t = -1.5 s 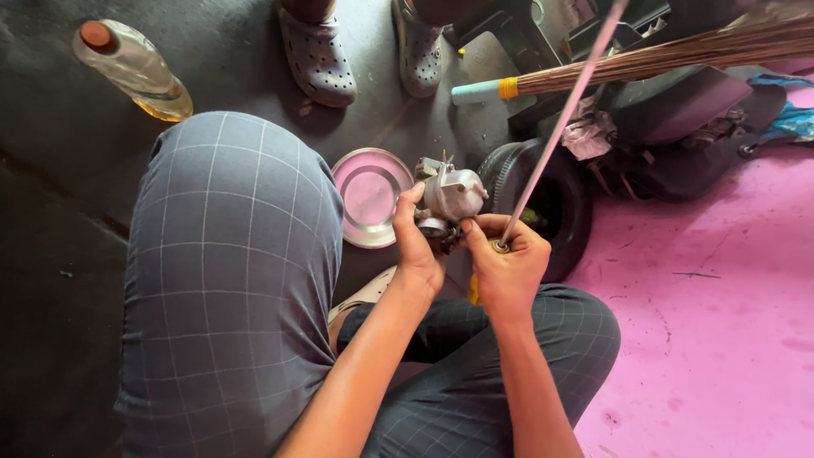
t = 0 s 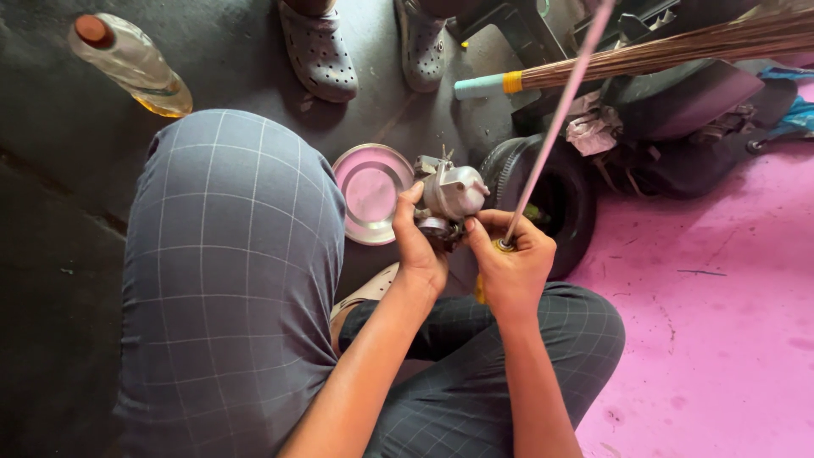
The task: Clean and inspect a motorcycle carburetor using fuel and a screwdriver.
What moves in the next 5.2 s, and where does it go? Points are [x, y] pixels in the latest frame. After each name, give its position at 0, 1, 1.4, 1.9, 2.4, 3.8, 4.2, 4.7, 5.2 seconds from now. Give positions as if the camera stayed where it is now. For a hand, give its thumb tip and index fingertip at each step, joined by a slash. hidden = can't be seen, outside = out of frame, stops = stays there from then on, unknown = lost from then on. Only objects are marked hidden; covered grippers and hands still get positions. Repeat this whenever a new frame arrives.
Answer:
metal carburetor body: [435, 206] [469, 175] [449, 175] [444, 179] [440, 185] [442, 189] [443, 187] [442, 185] [434, 188]
metal carburetor float bowl: [462, 190] [496, 158] [472, 157] [467, 163] [465, 169] [465, 177] [468, 174] [467, 174] [455, 170]
long yellow-handled screwdriver: [534, 174] [560, 153] [501, 139] [511, 145] [489, 147] [488, 145] [484, 142] [477, 139] [500, 155]
left hand: [411, 186]/[449, 185] [449, 149]/[479, 153] [430, 152]/[461, 157] [424, 158]/[455, 158] [421, 163]/[451, 162] [422, 168]/[453, 170] [426, 164]/[456, 170] [424, 162]/[455, 168] [413, 163]/[447, 162]
right hand: [471, 221]/[477, 218] [500, 189]/[507, 192] [481, 183]/[490, 185] [474, 192]/[483, 188] [448, 197]/[489, 155] [452, 194]/[474, 161] [455, 194]/[475, 160] [454, 194]/[475, 154] [459, 199]/[473, 195]

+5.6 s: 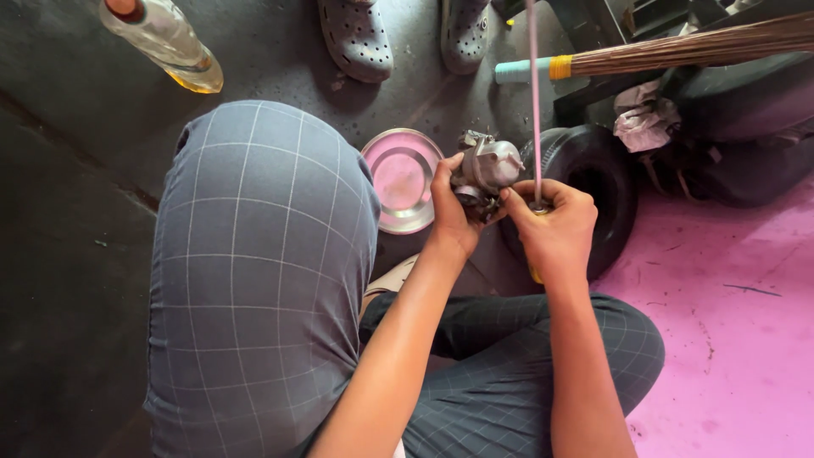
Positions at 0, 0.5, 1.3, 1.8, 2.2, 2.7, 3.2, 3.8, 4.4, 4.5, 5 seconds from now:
metal carburetor body: [474, 182] [467, 179] [468, 171] [470, 175] [474, 184] [484, 185] [489, 191] [497, 191] stops
metal carburetor float bowl: [499, 163] [489, 162] [489, 159] [493, 163] [495, 171] [506, 172] [512, 182] [520, 180] stops
long yellow-handled screwdriver: [537, 146] [681, 199] [489, 228] [599, 203] outside [750, 113] [767, 134] [758, 135] stops
left hand: [453, 156]/[485, 157] [446, 153]/[484, 156] [450, 146]/[481, 153] [455, 147]/[490, 156] [460, 159]/[495, 166] [468, 159]/[504, 167] [477, 160]/[511, 175] stops
right hand: [506, 189]/[513, 192] [659, 196]/[678, 185] [477, 229]/[483, 228] [606, 237]/[608, 221] outside outside outside outside outside outside outside

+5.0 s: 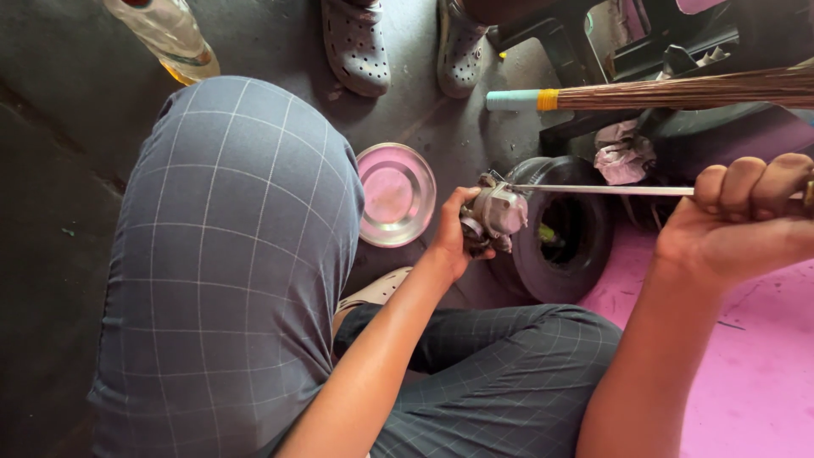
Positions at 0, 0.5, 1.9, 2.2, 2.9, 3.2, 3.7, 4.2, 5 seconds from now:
metal carburetor float bowl: [506, 212] [503, 210] [495, 204] stops
long yellow-handled screwdriver: [730, 192] [724, 190] [715, 167] [717, 160] [715, 170] [719, 166] [720, 156] [721, 158] [725, 174]
left hand: [471, 187]/[502, 207] [468, 186]/[502, 204] [458, 185]/[488, 197] [460, 184]/[491, 199] [456, 184]/[486, 195] stops
right hand: outside/[785, 220] outside/[761, 216] outside/[779, 170] [811, 169]/[801, 150] outside/[809, 167] outside outside outside outside

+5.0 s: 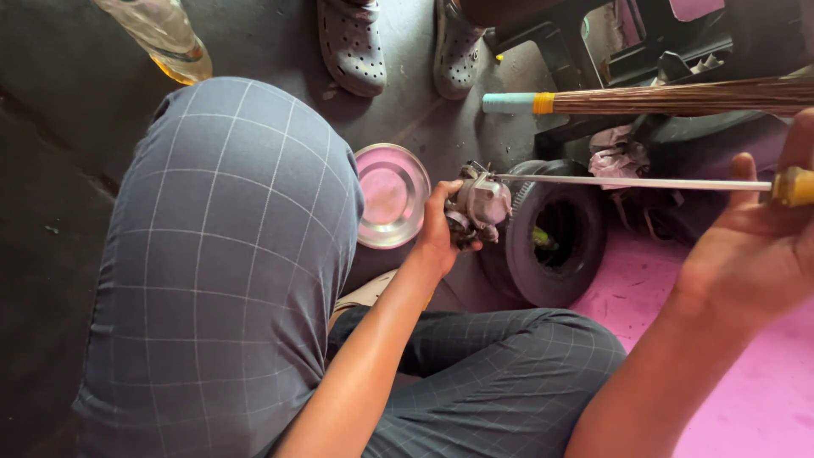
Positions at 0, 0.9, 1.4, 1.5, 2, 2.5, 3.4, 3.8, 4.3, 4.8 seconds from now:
long yellow-handled screwdriver: [720, 184] [725, 182] [724, 193] [724, 191] [725, 191] [730, 197] [736, 190] [734, 192] [742, 187] [744, 193]

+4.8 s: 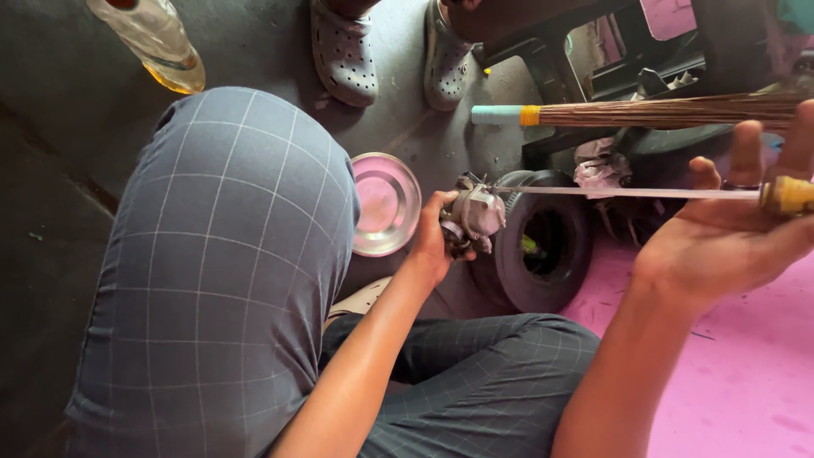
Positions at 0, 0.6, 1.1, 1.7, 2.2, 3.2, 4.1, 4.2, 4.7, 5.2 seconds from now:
metal carburetor float bowl: [483, 214] [491, 218] [495, 221] [496, 221] [494, 220] [494, 216] [491, 212] [490, 212] [492, 208] [504, 205]
long yellow-handled screwdriver: [712, 193] [731, 209] [557, 212] [558, 209] [560, 212] [550, 208] [538, 223] [536, 223] [530, 222] [547, 221]
right hand: outside/[808, 159] outside/[796, 231] [503, 189]/[518, 193] [510, 201]/[516, 187] [509, 198]/[520, 191] [508, 197]/[516, 197] [484, 230]/[519, 191] [478, 231]/[519, 192] [476, 222]/[522, 198] [494, 220]/[528, 190]

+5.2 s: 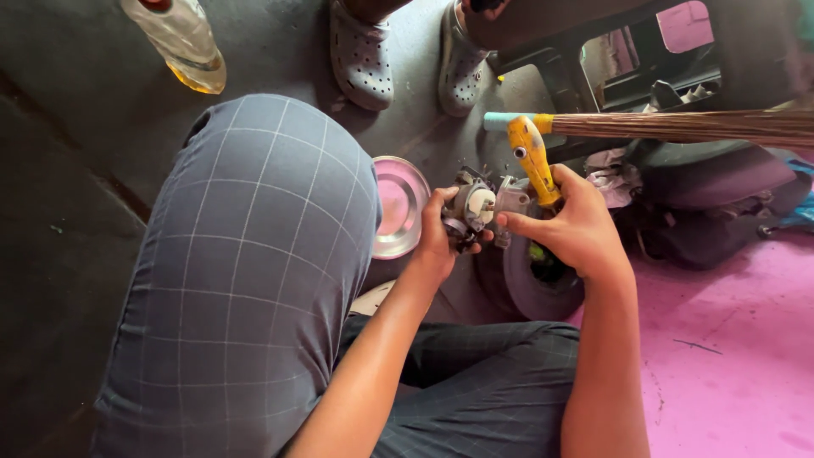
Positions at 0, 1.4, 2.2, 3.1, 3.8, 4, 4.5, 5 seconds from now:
metal carburetor body: [468, 212] [449, 202] [450, 207] [460, 207] [462, 213] [458, 206] [461, 206] [465, 204]
metal carburetor float bowl: [513, 206] [562, 222] [473, 244] [478, 247] [478, 247] [478, 247] hidden hidden
long yellow-handled screwdriver: [558, 223] [602, 226] [504, 262] [534, 239] [446, 314] stops
left hand: [450, 189]/[481, 199] [430, 182]/[459, 193] [432, 186]/[461, 196] [442, 185]/[475, 197] [441, 192]/[476, 198] [438, 182]/[474, 188] [437, 188]/[465, 190] [441, 187]/[467, 190]
right hand: [500, 221]/[535, 192] [552, 234]/[565, 196] [463, 247]/[486, 240] [508, 220]/[500, 223] [504, 283]/[502, 288] [634, 220]/[632, 222] [482, 221]/[487, 210] [481, 215]/[487, 213]

